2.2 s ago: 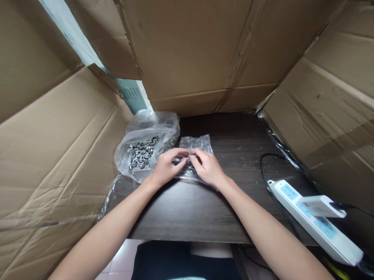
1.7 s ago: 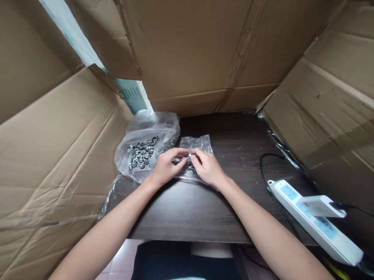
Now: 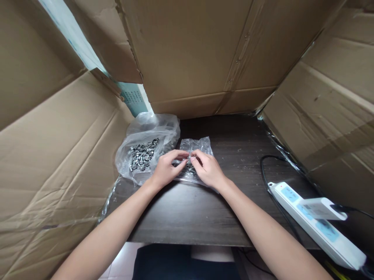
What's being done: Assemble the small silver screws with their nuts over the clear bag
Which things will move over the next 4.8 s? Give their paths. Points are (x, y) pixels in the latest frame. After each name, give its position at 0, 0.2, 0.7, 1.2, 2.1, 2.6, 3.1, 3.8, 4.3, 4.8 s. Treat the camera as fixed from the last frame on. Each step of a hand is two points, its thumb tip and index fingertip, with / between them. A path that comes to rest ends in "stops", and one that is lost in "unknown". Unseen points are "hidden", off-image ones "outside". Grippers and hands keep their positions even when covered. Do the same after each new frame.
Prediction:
small silver screw: hidden hidden hidden hidden hidden hidden hidden (144, 145) (190, 163) (190, 164)
left hand: (187, 160)/(189, 155) (187, 160)/(189, 156) (187, 161)/(189, 156) (186, 161)/(190, 156) (185, 161)/(189, 156) (187, 163)/(193, 155) (166, 147)/(164, 145) (149, 145)/(147, 144) (188, 165)/(190, 159) (188, 165)/(190, 164)
right hand: (192, 158)/(189, 160) (192, 158)/(189, 160) (191, 159)/(189, 161) (191, 159)/(190, 162) (191, 159)/(189, 163) (191, 159)/(192, 164) (198, 154)/(198, 161) (200, 157)/(196, 158) (194, 162)/(198, 166) (195, 163)/(193, 166)

